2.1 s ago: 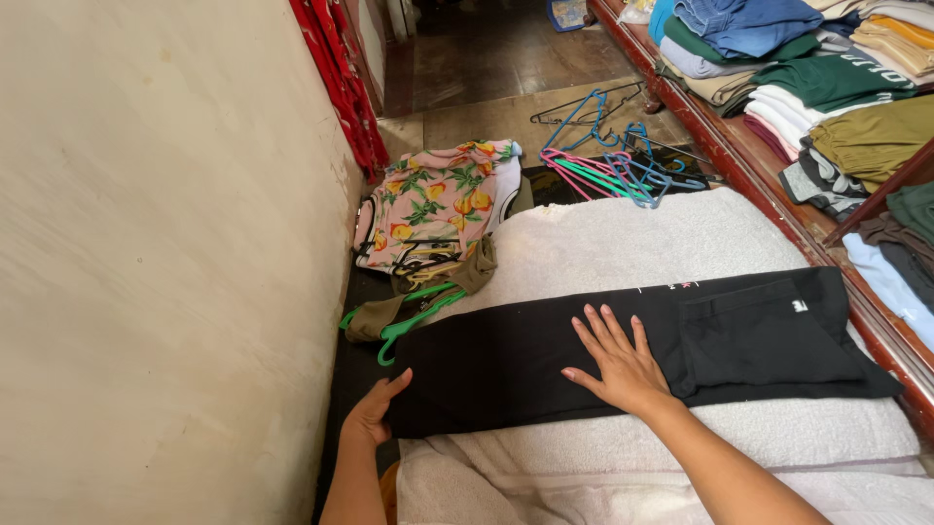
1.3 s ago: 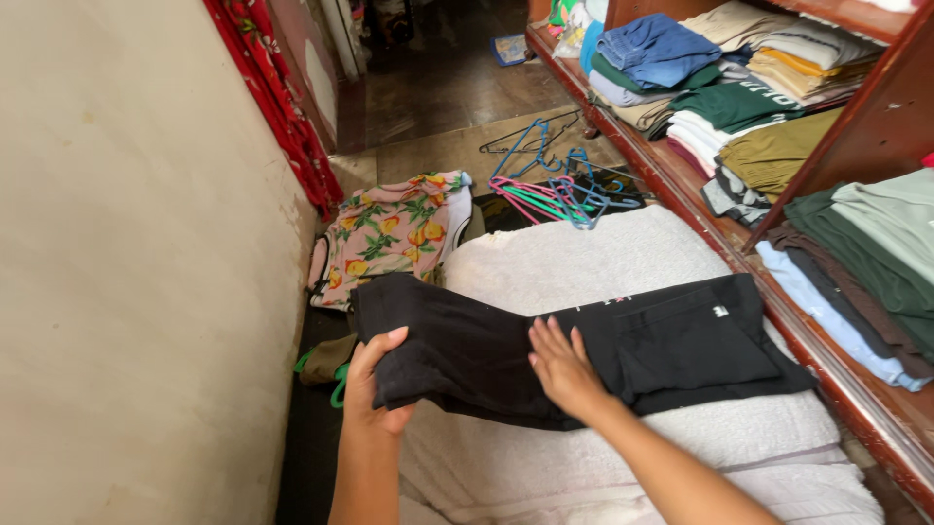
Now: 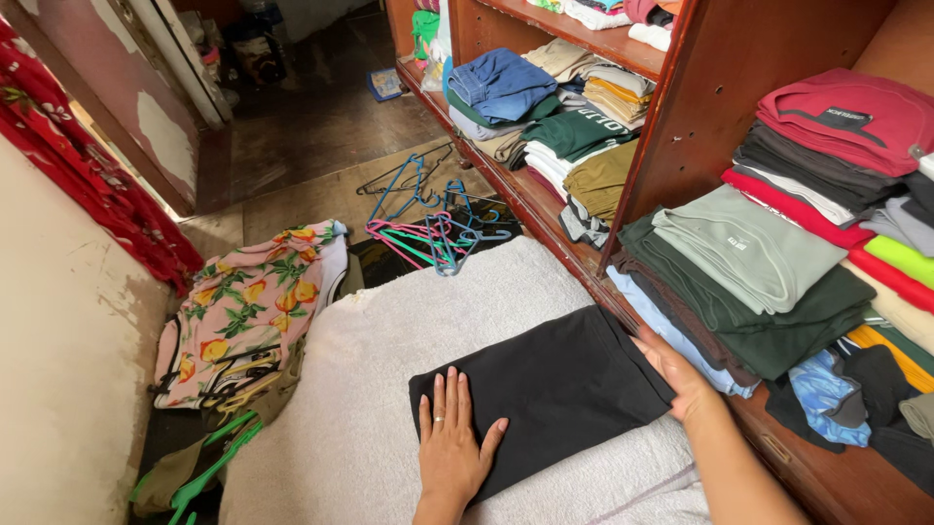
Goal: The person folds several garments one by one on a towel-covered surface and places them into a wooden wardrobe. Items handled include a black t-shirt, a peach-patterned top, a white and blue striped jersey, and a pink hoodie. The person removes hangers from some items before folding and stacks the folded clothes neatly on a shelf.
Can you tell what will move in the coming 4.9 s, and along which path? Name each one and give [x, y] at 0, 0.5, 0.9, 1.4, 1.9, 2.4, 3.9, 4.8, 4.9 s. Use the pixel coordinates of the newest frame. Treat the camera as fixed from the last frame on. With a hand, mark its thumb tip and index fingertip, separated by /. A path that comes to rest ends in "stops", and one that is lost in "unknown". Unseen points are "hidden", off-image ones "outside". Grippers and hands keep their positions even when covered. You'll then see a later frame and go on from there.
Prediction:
black t-shirt: [540, 401] [528, 399] [542, 398] [528, 409] [520, 402] [436, 430] [516, 409] [521, 387] [522, 370]
left hand: [506, 417]/[457, 373] [499, 392]/[445, 362] [486, 393]/[447, 361] [429, 370]/[410, 361] [468, 431]/[435, 373] [349, 468]/[335, 406] [518, 413]/[503, 368] [500, 410]/[498, 400] [515, 407]/[498, 381]
right hand: [641, 331]/[613, 342] [618, 345]/[630, 314] [493, 394]/[501, 346] [558, 358]/[568, 322] [565, 360]/[573, 328] [499, 383]/[498, 348] [552, 406]/[546, 389] [515, 465]/[525, 399] [548, 425]/[558, 375]

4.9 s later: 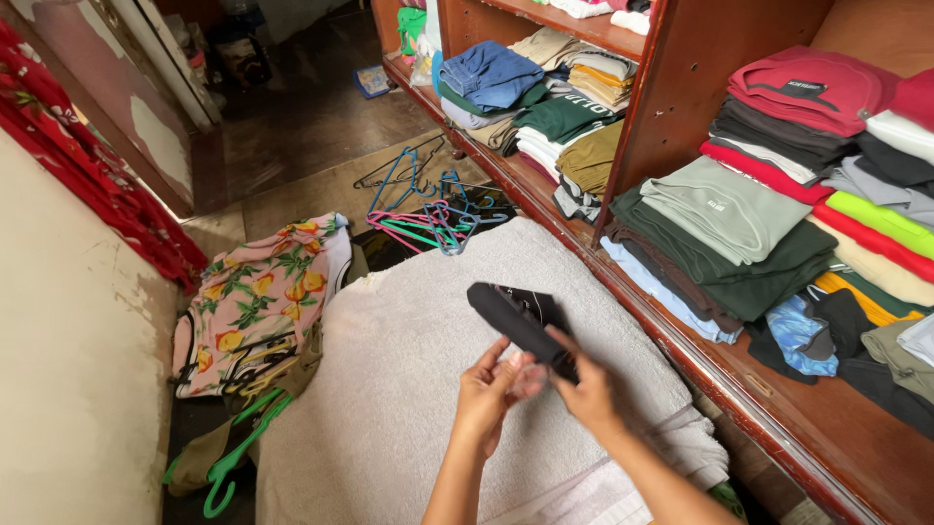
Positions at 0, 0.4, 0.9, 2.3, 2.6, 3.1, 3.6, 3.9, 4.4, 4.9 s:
black t-shirt: [522, 327] [551, 341] [555, 364] [856, 19] outside [827, 27] [841, 23] [839, 35] [826, 35] [826, 35]
left hand: [518, 357]/[501, 339] [508, 350]/[499, 346] [519, 376]/[521, 372] [631, 358]/[613, 318] [627, 365]/[609, 324] [627, 364]/[611, 323] [612, 356]/[611, 325] [602, 361]/[601, 330] [611, 356]/[606, 326] [628, 363]/[613, 318]
right hand: [548, 375]/[555, 331] [596, 311]/[586, 318] [606, 336]/[586, 346] [816, 61]/[808, 53] [833, 16]/[822, 2] [786, 60]/[786, 64] [797, 3]/outside [762, 57]/[770, 48] [758, 110]/[802, 50] [780, 114]/[768, 70]

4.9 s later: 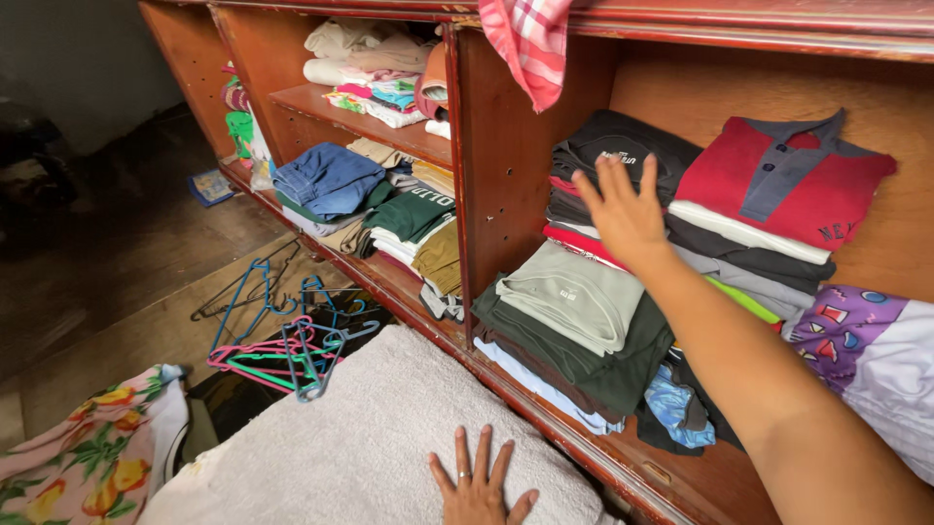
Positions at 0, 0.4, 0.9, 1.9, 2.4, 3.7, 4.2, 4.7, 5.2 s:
pink peach-patterned top: [85, 452] [85, 452] [85, 452] [85, 452] [61, 503] [328, 422] outside outside outside
black plastic hanger: outside outside outside outside outside [386, 419] outside outside [382, 470]
left hand: [535, 489]/[507, 439] [498, 507]/[467, 448] outside outside outside outside outside outside outside
right hand: [600, 206]/[580, 171] [502, 380]/[465, 356] outside outside outside [378, 466]/[359, 444] outside outside [449, 488]/[444, 487]

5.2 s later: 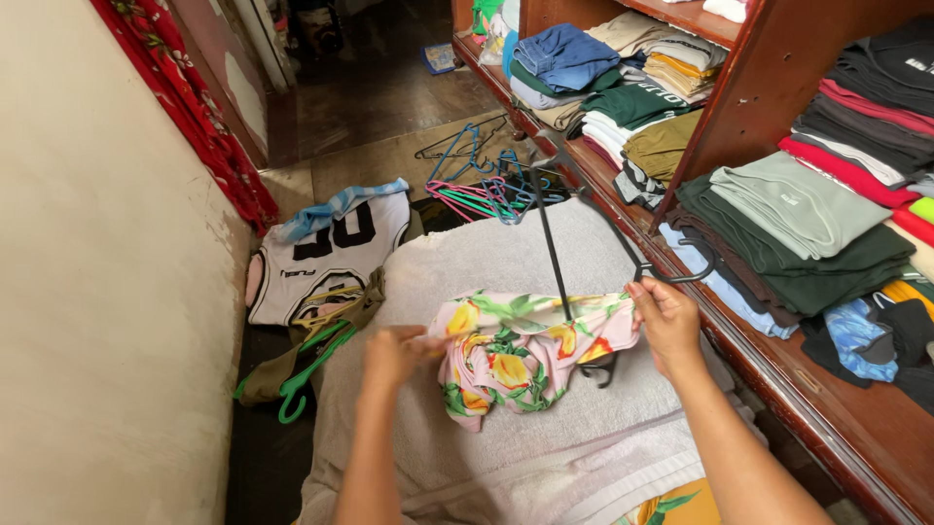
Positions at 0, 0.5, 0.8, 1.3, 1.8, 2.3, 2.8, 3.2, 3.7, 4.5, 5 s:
pink peach-patterned top: [525, 350] [498, 361] [498, 361] [498, 373] [490, 348] [487, 357] [513, 315] [529, 317] [529, 309] [491, 330] [527, 323]
black plastic hanger: [591, 248] [473, 229] [398, 260] [448, 256] [517, 207] [526, 182] stops
left hand: [431, 341]/[419, 325] [478, 291]/[492, 294] [409, 283]/[426, 285] [450, 274]/[467, 277] [506, 328]/[491, 300] [459, 313]/[463, 307] [435, 329]/[433, 328] [528, 368]/[520, 375] [453, 298]/[480, 289] [473, 334]/[463, 309] [411, 282]/[407, 273]
right hand: [631, 287]/[623, 289] [534, 325]/[527, 318] [546, 385]/[544, 388] [529, 323]/[519, 317] [541, 249]/[540, 246] [527, 344]/[511, 317] [587, 281]/[578, 288] [544, 380]/[539, 363] [555, 337]/[558, 325] [495, 254]/[485, 246] [573, 251]/[562, 243]

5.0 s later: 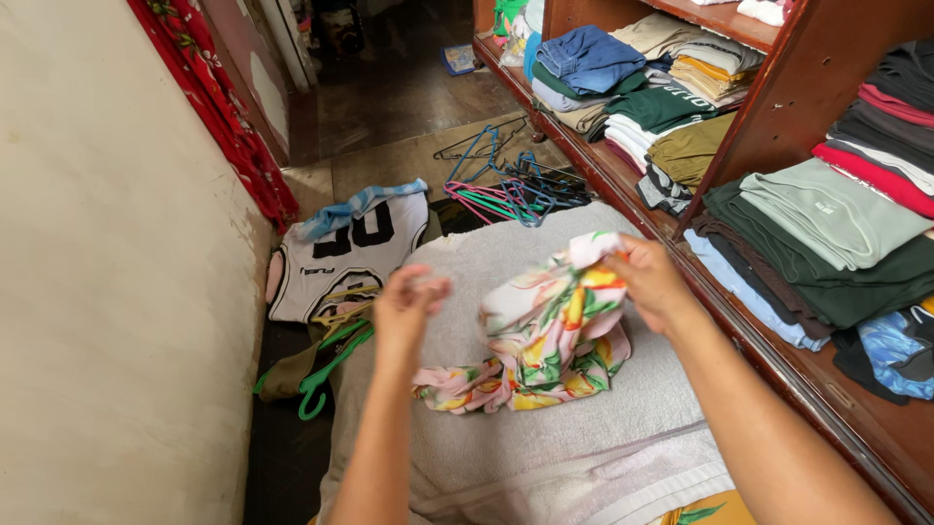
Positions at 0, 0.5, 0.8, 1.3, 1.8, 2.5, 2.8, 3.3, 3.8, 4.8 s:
pink peach-patterned top: [552, 328] [561, 338] [576, 330] [549, 285] [578, 281] [477, 255] [502, 304] [514, 340] [472, 286] [548, 335]
left hand: [434, 283]/[430, 273] [543, 282]/[548, 284] [573, 287]/[569, 289] [490, 236]/[502, 246] [331, 305]/[345, 299] [169, 203]/[179, 201] [269, 286]/[256, 275] [371, 372]/[371, 337] [341, 243]/[358, 242] [421, 258]/[378, 217]
right hand: [598, 256]/[587, 248] [591, 280]/[577, 265] [613, 244]/[585, 235] [646, 153]/[639, 159] [879, 117]/[862, 114] [754, 201]/[758, 184] [766, 223]/[757, 218] [652, 326]/[638, 290] [645, 229]/[624, 227] [694, 196]/[668, 200]

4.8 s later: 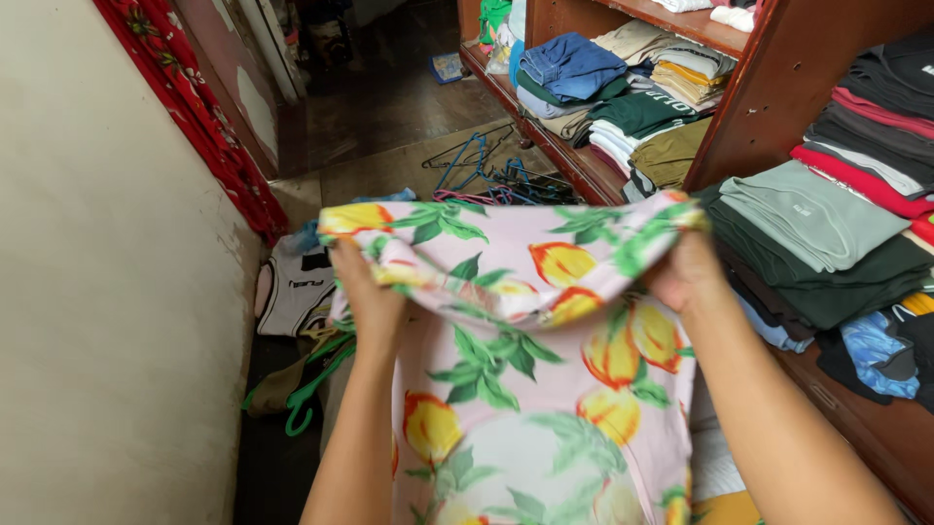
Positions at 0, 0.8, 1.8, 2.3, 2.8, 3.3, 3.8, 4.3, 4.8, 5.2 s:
pink peach-patterned top: [525, 343] [511, 350] [516, 358] [506, 359] [504, 360] [511, 318] [499, 300] [491, 271] [508, 356] [514, 361]
left hand: [401, 268]/[355, 229] [379, 360]/[370, 336] [333, 347]/[331, 346] [342, 371]/[337, 361] [341, 369]/[339, 362] [225, 300]/[225, 276] [274, 245]/[279, 223] [261, 319]/[260, 324] [373, 439]/[379, 429] [420, 372]/[411, 351]
right hand: [669, 196]/[644, 201] [641, 355]/[642, 330] [670, 340]/[671, 327] [648, 347]/[650, 320] [666, 310]/[665, 300] [778, 232]/[770, 215] [742, 200]/[719, 184] [727, 253]/[727, 248] [695, 351]/[690, 349] [656, 303]/[662, 297]

